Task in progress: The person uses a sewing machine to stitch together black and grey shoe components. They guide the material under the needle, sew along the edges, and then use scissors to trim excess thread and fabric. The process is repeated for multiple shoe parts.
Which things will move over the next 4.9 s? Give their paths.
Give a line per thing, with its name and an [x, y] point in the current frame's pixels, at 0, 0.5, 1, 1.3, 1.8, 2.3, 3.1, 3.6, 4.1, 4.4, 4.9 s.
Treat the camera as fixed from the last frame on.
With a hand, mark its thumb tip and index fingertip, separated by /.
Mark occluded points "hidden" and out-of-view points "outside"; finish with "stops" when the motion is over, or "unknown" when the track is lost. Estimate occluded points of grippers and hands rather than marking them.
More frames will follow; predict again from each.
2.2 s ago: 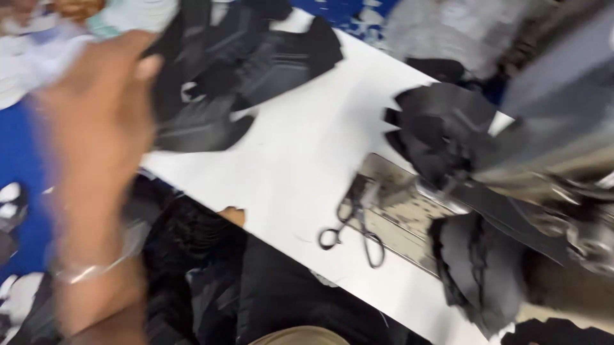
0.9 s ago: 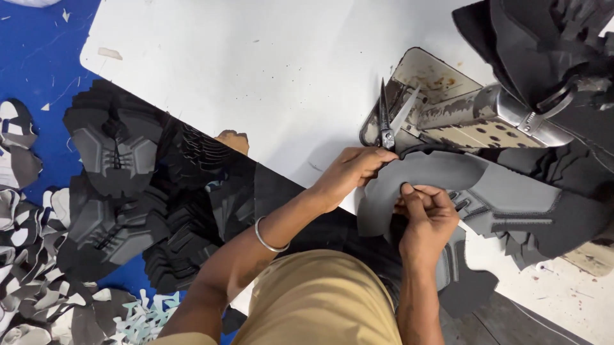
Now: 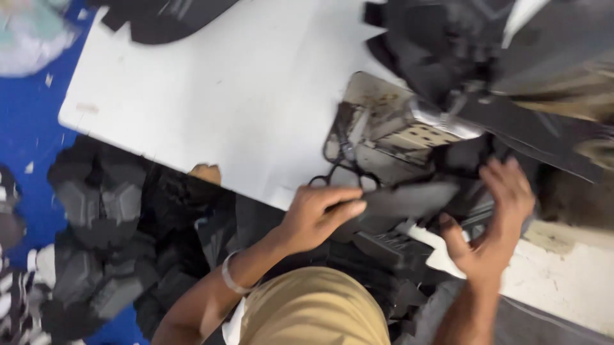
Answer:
black and grey shoe upper: [413, 225] [469, 275] [466, 284] [462, 292] [470, 283] [512, 313] [463, 269] [437, 186] [444, 167] [450, 165] [459, 155]
curved dark grey toe cap piece: [379, 206] [384, 234] [397, 227] [394, 236] [396, 240] [411, 268] [404, 239] [368, 165] [367, 145] [368, 148] [368, 150]
left hand: [362, 209]/[360, 196] [353, 240]/[348, 227] [396, 242]/[395, 228] [393, 240]/[399, 237] [394, 253]/[391, 226] [393, 276]/[390, 250] [400, 245]/[432, 214] [402, 152]/[426, 133] [403, 130]/[425, 113] [408, 125]/[428, 104] [407, 118]/[427, 94]
right hand: [443, 208]/[465, 175] [465, 251]/[463, 235] [475, 240]/[472, 233] [495, 261]/[481, 236] [494, 263]/[477, 238] [499, 285]/[495, 261] [466, 240]/[462, 220] [485, 144]/[500, 134] [485, 121]/[500, 109] [491, 131]/[506, 119] [358, 220]/[415, 159]

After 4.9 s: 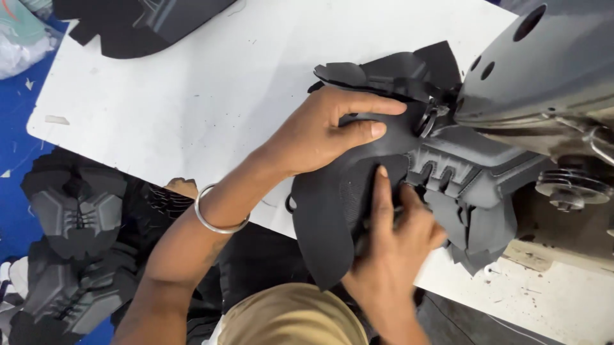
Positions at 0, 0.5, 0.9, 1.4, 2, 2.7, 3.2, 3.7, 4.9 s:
black and grey shoe upper: [427, 172] [456, 156] [448, 138] [440, 139] [402, 102] stops
curved dark grey toe cap piece: [341, 163] [373, 181] [387, 181] [387, 184] [380, 182] stops
black-handled scissors: [291, 202] [291, 202] [291, 202] [291, 202] [291, 202] [311, 199] [335, 179] [336, 186] [326, 154]
black shoe upper with toe cap: [393, 77] [393, 77] [393, 77] [393, 77] [393, 77] [317, 67] [319, 76] [186, 110] [305, 276]
left hand: [381, 132]/[401, 109] [395, 139]/[407, 112] [395, 142]/[396, 110] [388, 151]/[400, 128] [333, 133]/[306, 86] [307, 119]/[304, 124] [317, 127]/[308, 131] [203, 179]/[171, 122] [268, 250]/[282, 233]
right hand: [332, 230]/[389, 172] [433, 269]/[420, 166] [468, 238]/[421, 175] [467, 207]/[421, 164] [345, 227]/[371, 212] [340, 215]/[351, 184] [337, 182]/[357, 154] [341, 205]/[358, 175] [365, 244]/[356, 220]

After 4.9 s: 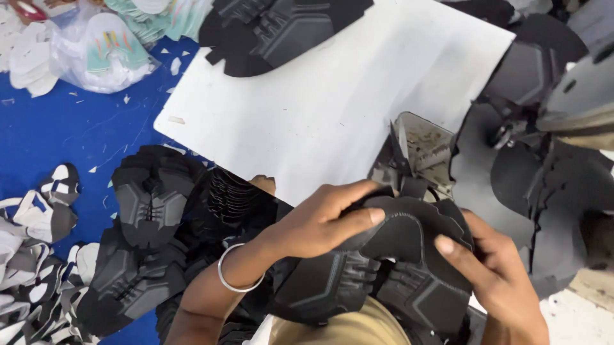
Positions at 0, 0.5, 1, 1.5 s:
black shoe upper with toe cap: [384, 264] [392, 287] [394, 287] [388, 292]
left hand: [384, 212]/[385, 207] [405, 223]/[400, 234] [403, 224]/[405, 237] [397, 257]/[402, 246]
right hand: [443, 238]/[432, 220] [441, 243]/[426, 234] [442, 243]/[421, 236] [458, 266]/[436, 246]

